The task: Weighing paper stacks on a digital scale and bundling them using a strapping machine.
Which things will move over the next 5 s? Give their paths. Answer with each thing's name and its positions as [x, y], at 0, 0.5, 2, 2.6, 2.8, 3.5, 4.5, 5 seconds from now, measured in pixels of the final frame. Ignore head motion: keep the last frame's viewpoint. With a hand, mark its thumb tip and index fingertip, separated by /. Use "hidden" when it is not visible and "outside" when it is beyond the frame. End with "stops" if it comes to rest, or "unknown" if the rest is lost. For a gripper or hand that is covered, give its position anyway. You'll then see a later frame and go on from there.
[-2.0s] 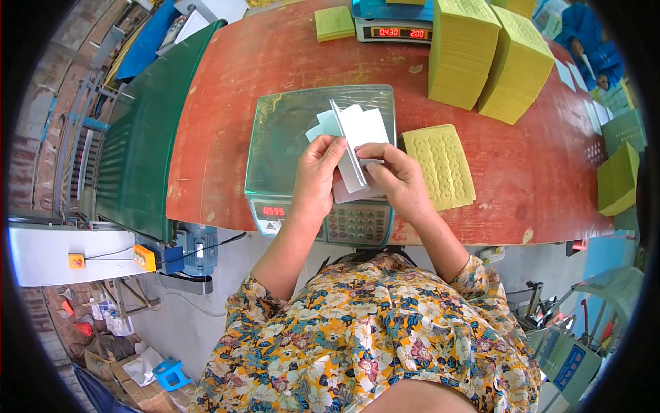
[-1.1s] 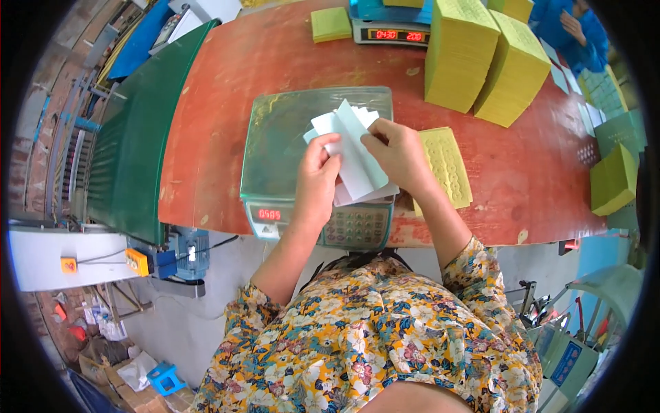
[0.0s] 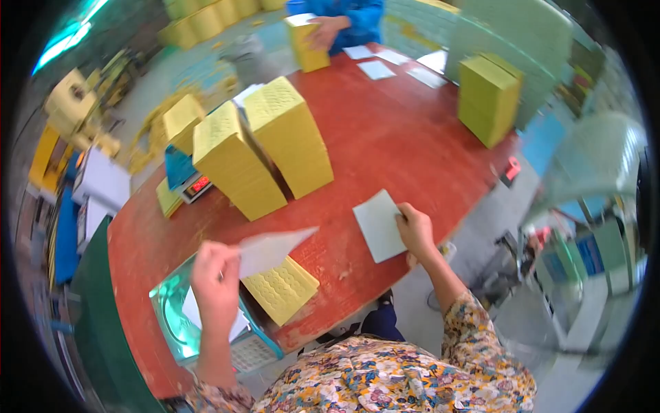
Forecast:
tall yellow paper stack: [290, 136] [290, 136] [296, 155] [376, 204] [420, 243] [416, 231] [377, 230] [381, 227]
white paper sheet: [270, 250] [250, 108] [289, 125] [392, 170] [449, 216] [401, 211] hidden hidden
pale blue paper sheet: [381, 225] [373, 220] [326, 142] [405, 178] [461, 229] [415, 296] [422, 210] [427, 211]
left hand: [236, 255]/[236, 254] [230, 112]/[211, 102] [285, 112]/[274, 104] [390, 151]/[370, 126] [457, 204]/[450, 166] [417, 191]/[416, 160] [284, 244]/[309, 228] [298, 235]/[318, 222]
right hand: [399, 216]/[398, 209] [387, 205]/[386, 204] [322, 131]/[322, 131] [392, 165]/[386, 173] [455, 205]/[445, 215] [424, 279]/[425, 280] [429, 218]/[415, 212] [428, 216]/[418, 201]

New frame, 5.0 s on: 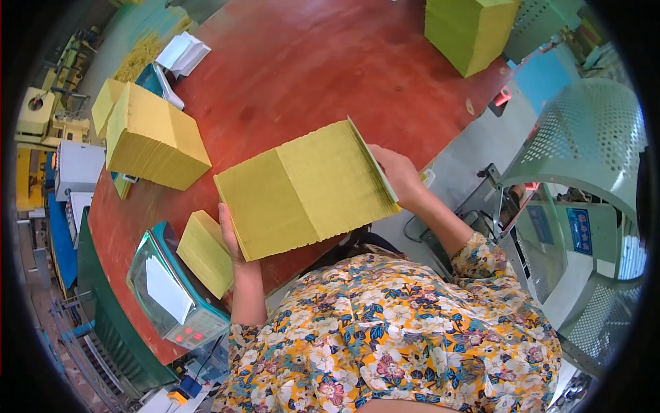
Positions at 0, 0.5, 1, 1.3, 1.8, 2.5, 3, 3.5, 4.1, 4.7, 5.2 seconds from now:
tall yellow paper stack: [305, 190] [308, 191] [305, 193] [302, 191] [305, 196] [501, 304] [513, 306] [510, 305] [509, 301] [509, 301] [521, 307]
left hand: [219, 207]/[240, 187] [222, 204]/[244, 187] [220, 206]/[241, 189] [222, 201]/[245, 187] [237, 196]/[265, 182] [499, 272]/[500, 270] [520, 277]/[517, 279] [522, 278]/[517, 281] [519, 272]/[517, 273] [518, 272]/[509, 269] [516, 304]/[515, 289]
right hand: [374, 166]/[361, 147] [372, 165]/[364, 149] [383, 149]/[367, 154] [371, 154]/[363, 158] [385, 181]/[370, 179] [520, 327]/[509, 314] [526, 327]/[517, 316] [518, 325]/[513, 315] [516, 321]/[514, 311] [519, 321]/[515, 312] [529, 325]/[529, 315]

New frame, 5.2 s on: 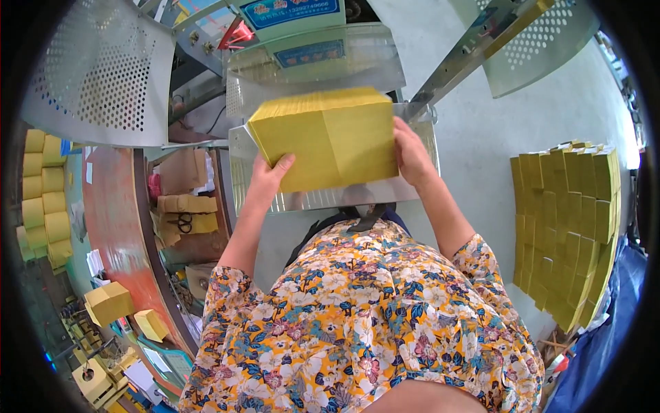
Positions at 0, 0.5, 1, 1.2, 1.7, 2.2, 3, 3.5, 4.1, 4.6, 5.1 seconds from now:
tall yellow paper stack: [325, 139] [344, 135] [359, 121] [357, 115] [339, 145] [337, 146] [335, 132] [352, 101] [347, 98] [342, 103] [347, 97]
left hand: [292, 155]/[290, 142] [318, 179]/[289, 145] [333, 158]/[309, 129] [329, 147]/[310, 121] [285, 125]/[296, 142] [270, 148]/[281, 144] [266, 133]/[286, 125] [296, 91]/[316, 88] [292, 94]/[307, 93] [288, 99]/[303, 96] [298, 89]/[317, 89]
right hand: [389, 130]/[378, 120] [405, 133]/[399, 120] [417, 120]/[408, 108] [417, 107]/[404, 98] [393, 114]/[383, 132] [397, 126]/[388, 133] [390, 121]/[380, 112] [411, 91]/[399, 83] [403, 86]/[390, 79] [396, 91]/[385, 81] [399, 87]/[382, 84]

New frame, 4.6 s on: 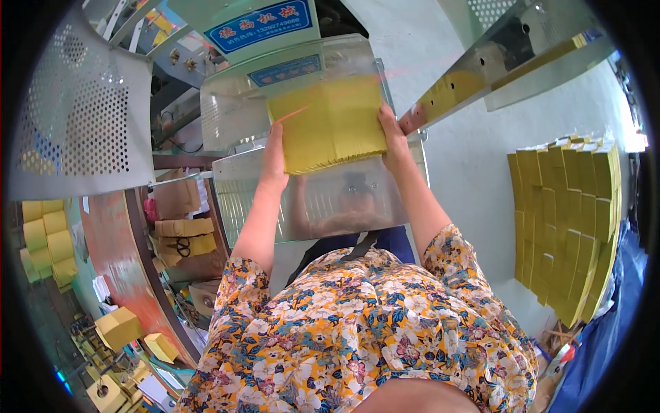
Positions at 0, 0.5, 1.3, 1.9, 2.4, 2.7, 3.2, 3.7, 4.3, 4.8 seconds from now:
tall yellow paper stack: [330, 124] [334, 117] [299, 166] [336, 177] [338, 177] [348, 164] [366, 176] [331, 179] [516, 256] [555, 262]
white paper sheet: hidden hidden hidden hidden hidden hidden hidden hidden [526, 233] [573, 238]
left hand: [276, 124]/[291, 119] [286, 114]/[305, 111] [244, 173]/[262, 166] [281, 186]/[281, 182] [280, 168]/[293, 171] [278, 161]/[297, 154] [298, 164]/[305, 143] [262, 198]/[272, 184] [519, 253]/[523, 215] [571, 256]/[566, 236]
right hand: [382, 109]/[372, 98] [385, 103]/[369, 99] [347, 149]/[346, 133] [390, 160]/[387, 159] [387, 154]/[381, 159] [413, 144]/[402, 138] [429, 153]/[418, 142] [386, 153]/[381, 142] [515, 265]/[513, 251] [547, 282]/[542, 273]

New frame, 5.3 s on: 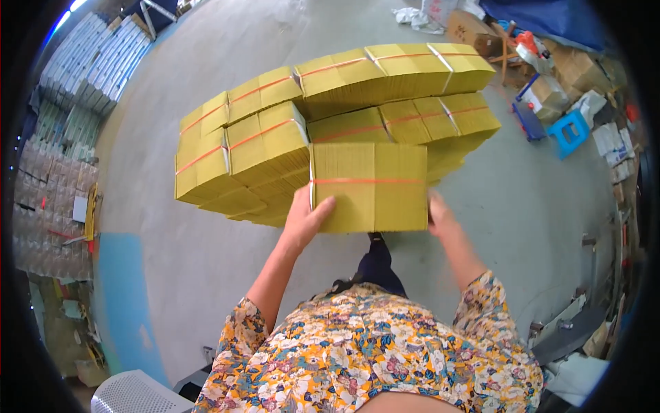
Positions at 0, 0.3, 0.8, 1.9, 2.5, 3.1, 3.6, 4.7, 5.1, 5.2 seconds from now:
tall yellow paper stack: [368, 187] [353, 133] [345, 124] [339, 119] hidden hidden hidden hidden hidden hidden
white paper sheet: [311, 181] [298, 129] [299, 118] hidden hidden hidden hidden hidden hidden hidden
left hand: [332, 203]/[327, 186] [322, 147]/[308, 146] [322, 141]/[308, 124] [339, 151]/[310, 133] [341, 385]/[327, 391] outside outside unknown
right hand: [422, 181]/[405, 186] [398, 119]/[384, 129] [388, 119]/[379, 126] [379, 107]/[375, 89] [305, 391]/[294, 394] outside outside unknown

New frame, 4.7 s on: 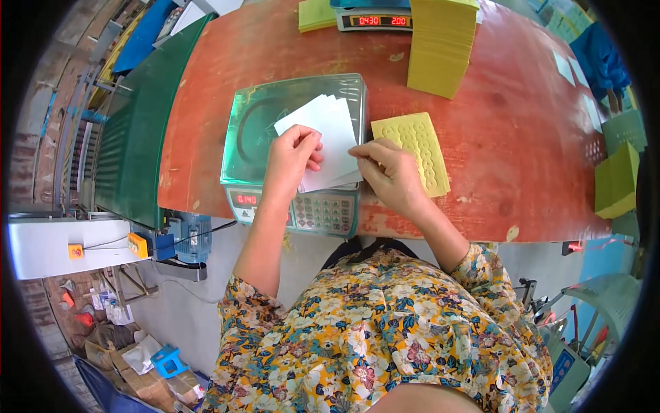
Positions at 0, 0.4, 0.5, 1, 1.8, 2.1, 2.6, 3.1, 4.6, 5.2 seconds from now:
pile of white paper sheets: [325, 142] [319, 138] [313, 136] [300, 137] [292, 133] stops
pale blue paper sheet: hidden hidden hidden hidden hidden hidden hidden hidden [323, 133] [336, 126]
left hand: [318, 134]/[321, 139] [317, 133]/[321, 139] [316, 131]/[320, 139] [309, 126]/[318, 138] [310, 134]/[311, 127] [309, 128]/[312, 133] [310, 128]/[313, 134] [312, 128]/[315, 134] [308, 129]/[317, 133] [313, 138]/[294, 112]
right hand: [366, 159]/[360, 150] [361, 161]/[357, 150] [351, 161]/[345, 149] [331, 161]/[327, 155] [336, 154]/[329, 138] [334, 155]/[328, 140] [337, 156]/[328, 141] [323, 134]/[330, 138] [322, 133]/[329, 139] [346, 142]/[356, 144]

